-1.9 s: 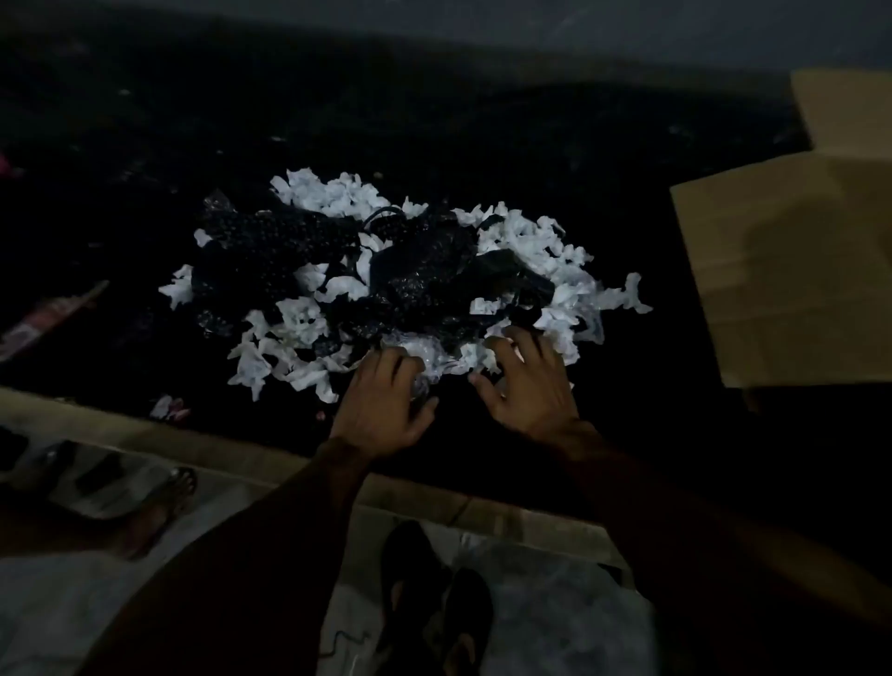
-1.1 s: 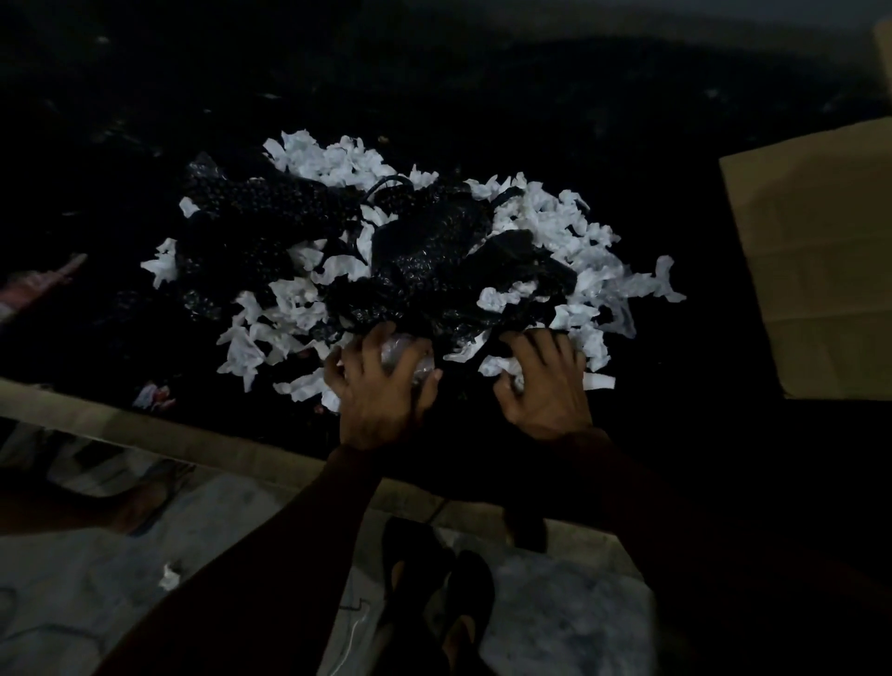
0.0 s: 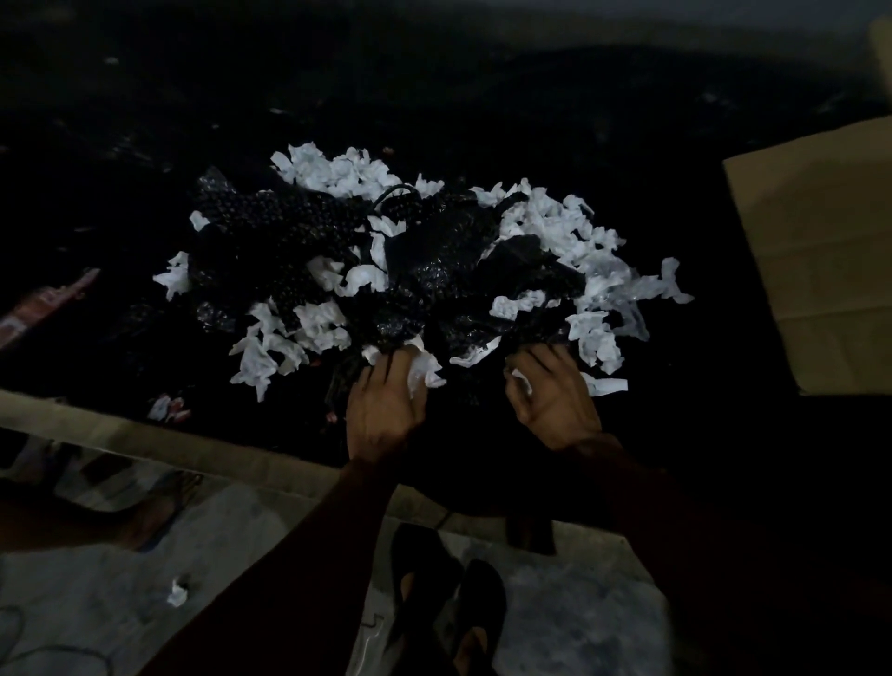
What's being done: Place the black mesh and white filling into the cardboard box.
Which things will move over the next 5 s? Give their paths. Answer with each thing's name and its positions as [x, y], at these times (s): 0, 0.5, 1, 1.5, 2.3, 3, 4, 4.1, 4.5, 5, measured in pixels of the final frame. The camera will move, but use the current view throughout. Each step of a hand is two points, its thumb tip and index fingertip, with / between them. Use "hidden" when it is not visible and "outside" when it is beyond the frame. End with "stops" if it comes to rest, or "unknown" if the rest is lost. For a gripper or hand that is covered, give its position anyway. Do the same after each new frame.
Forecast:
wad of white paper and clear plastic: [415, 368] [431, 270] [513, 29] outside outside outside outside stops
wad of white paper filling: [527, 379] [554, 294] [693, 77] outside outside outside outside stops
left hand: [425, 378]/[414, 357] [453, 276]/[430, 241] [528, 66]/outside outside outside outside outside outside outside [711, 444]/[564, 336]
right hand: [513, 370]/[510, 362] [522, 286]/[538, 266] [650, 49]/[689, 33] outside outside outside outside outside outside [756, 351]/[759, 231]

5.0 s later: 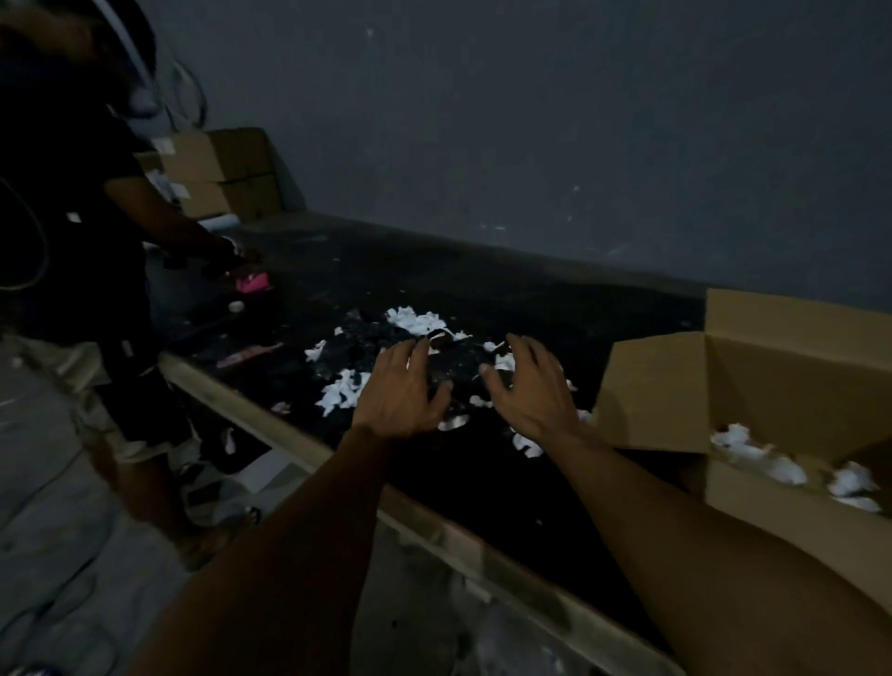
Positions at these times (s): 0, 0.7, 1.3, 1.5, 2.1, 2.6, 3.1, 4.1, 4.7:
black mesh piece with white filling: hidden hidden [529, 398] [531, 411] [528, 420] [524, 417] [536, 423] [527, 418] [530, 427]
left hand: [450, 380]/[422, 346] [433, 375]/[424, 355] [509, 390]/[515, 375] [507, 433]/[521, 383] [495, 415]/[501, 405] [498, 408]/[506, 380] [522, 414]/[543, 379] [525, 392]/[513, 395] [515, 413]/[535, 398]
right hand: [485, 364]/[512, 334] [483, 374]/[507, 367] [532, 403]/[548, 392] [521, 413]/[552, 393] [519, 417]/[536, 412] [524, 424]/[529, 418] [545, 413]/[564, 406] [511, 413]/[542, 393] [529, 430]/[539, 424]

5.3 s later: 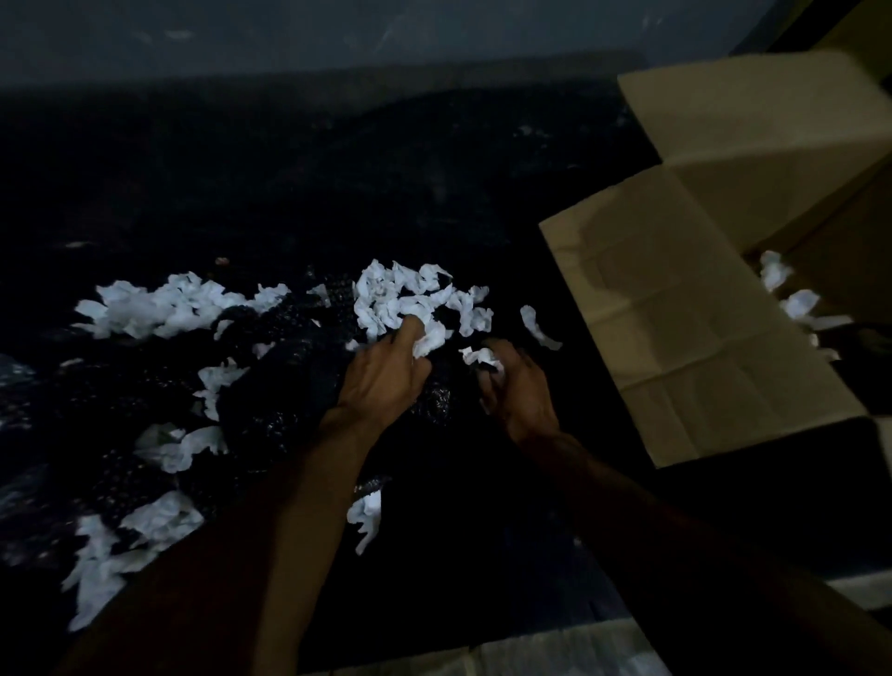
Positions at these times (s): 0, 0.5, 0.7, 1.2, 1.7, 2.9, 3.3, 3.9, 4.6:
black mesh piece with white filling: [456, 362] [418, 251] [434, 181] [596, 199] outside outside outside [820, 293] [820, 293]
left hand: [419, 357]/[415, 337] [407, 238]/[363, 234] [422, 170]/[353, 172] [512, 185]/[425, 178] outside outside [889, 214]/[837, 199] [796, 208]/[754, 196] [805, 270]/[700, 250]
right hand: [480, 378]/[479, 356] [448, 240]/[446, 228] [455, 190]/[465, 129] [622, 181]/[643, 116] outside outside outside [872, 205]/[844, 193] [820, 233]/[786, 186]

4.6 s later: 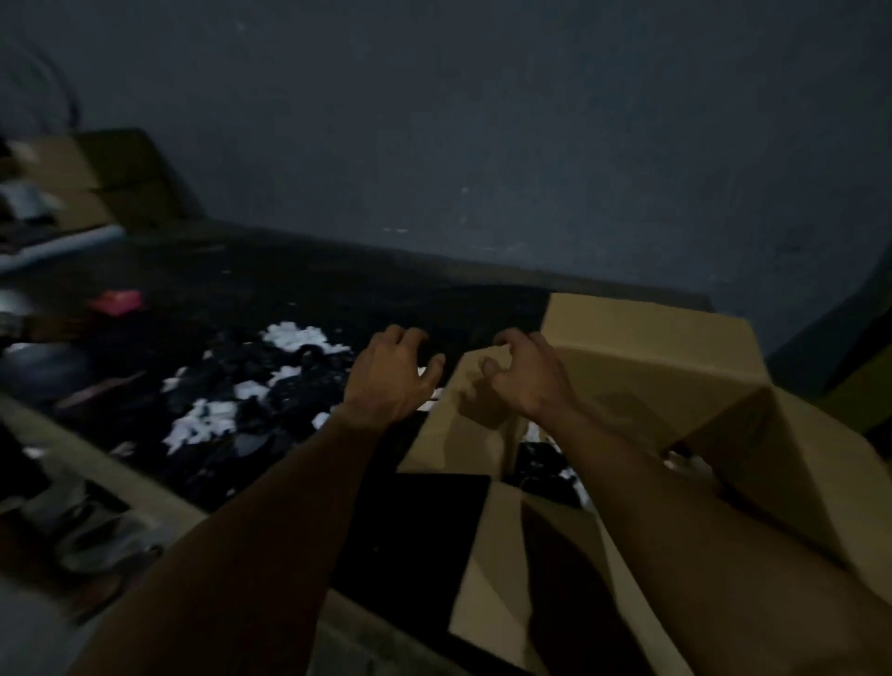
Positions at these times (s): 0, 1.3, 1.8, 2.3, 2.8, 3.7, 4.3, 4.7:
handful of white filling and black mesh: [406, 374] [406, 374] [380, 349] [398, 368] [392, 369] [357, 330] [360, 349] [349, 336]
wad of white paper filling: [418, 388] [418, 388] [420, 388] [418, 381] [419, 393] [423, 372] [414, 374] [386, 366]
left hand: [440, 358]/[420, 343] [339, 389]/[342, 374] [385, 382]/[395, 361] [398, 397]/[426, 355] [396, 382]/[414, 371] [371, 335]/[372, 327] [373, 365]/[369, 360] [359, 344]/[363, 344]
right hand: [482, 357]/[496, 339] [382, 398]/[399, 389] [413, 383]/[434, 385] [397, 384]/[418, 375] [411, 394]/[420, 395] [413, 379]/[421, 378] [406, 367]/[416, 376] [373, 367]/[386, 361]

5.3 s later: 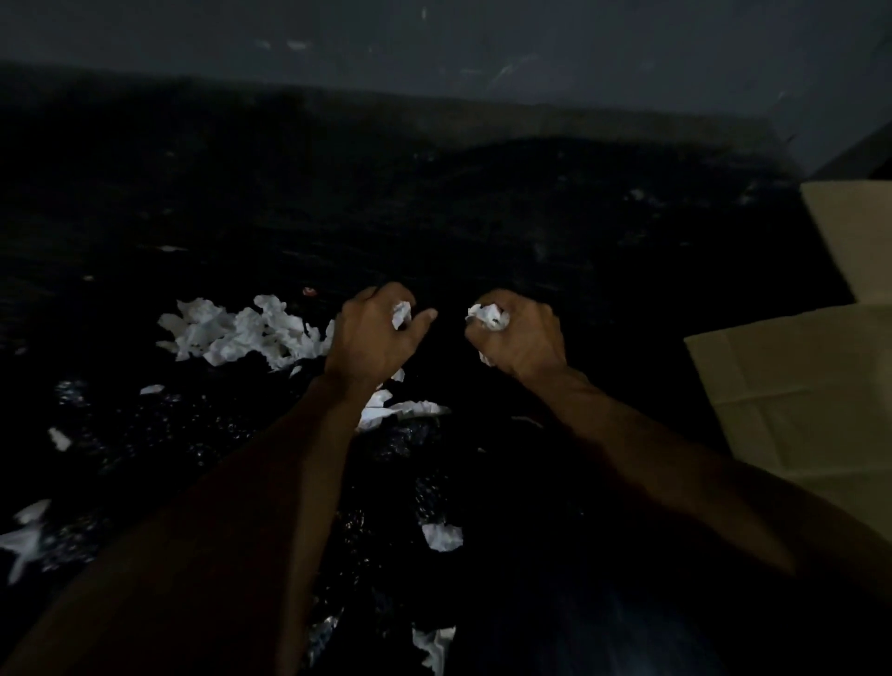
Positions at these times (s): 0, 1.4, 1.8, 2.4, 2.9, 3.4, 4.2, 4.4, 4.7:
handful of white filling and black mesh: [401, 315] hidden hidden outside outside outside outside outside hidden
wad of white paper filling: [488, 318] hidden hidden outside outside outside stops

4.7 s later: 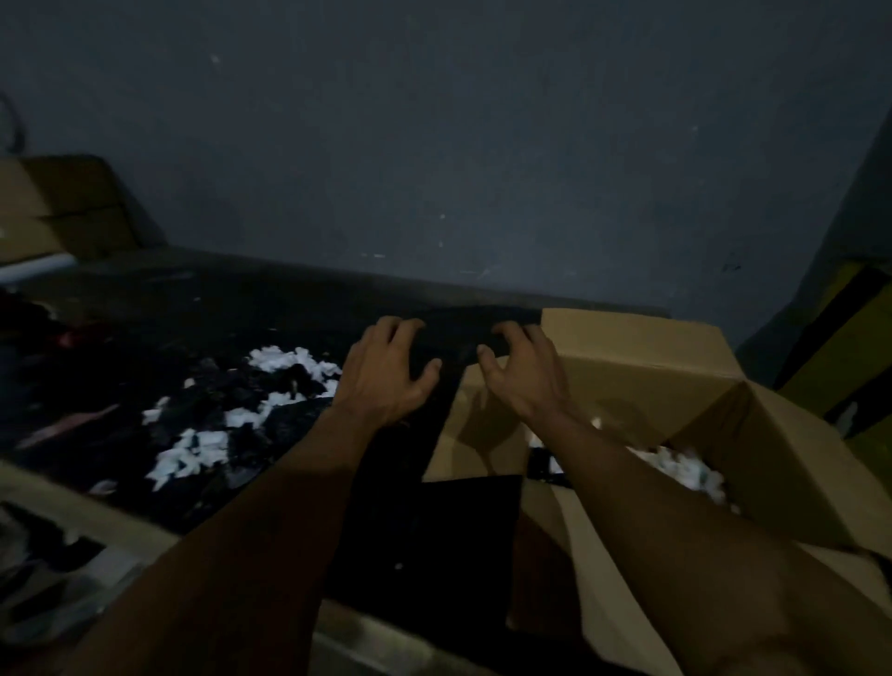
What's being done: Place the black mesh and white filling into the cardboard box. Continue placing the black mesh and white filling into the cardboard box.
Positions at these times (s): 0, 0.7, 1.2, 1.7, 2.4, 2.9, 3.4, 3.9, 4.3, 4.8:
large black mesh bundle with white filling: [293, 422] [293, 422] [293, 422] [315, 436] [308, 444] [331, 426] [347, 438] [346, 449] [352, 450] [345, 438]
left hand: [439, 358]/[419, 320] [134, 482]/[106, 449] [196, 488]/[185, 466] [260, 460]/[235, 421] [241, 444]/[241, 426] [284, 420]/[277, 410] [303, 453]/[304, 448] [327, 449]/[312, 438] [319, 444]/[307, 445] [312, 428]/[303, 425]
right hand: [482, 343]/[497, 326] [180, 440]/[204, 408] [246, 472]/[263, 451] [275, 430]/[302, 399] [294, 401]/[301, 399] [345, 387]/[329, 375] [379, 393]/[367, 384] [345, 429]/[354, 423] [359, 444]/[363, 433] [349, 437]/[337, 400]

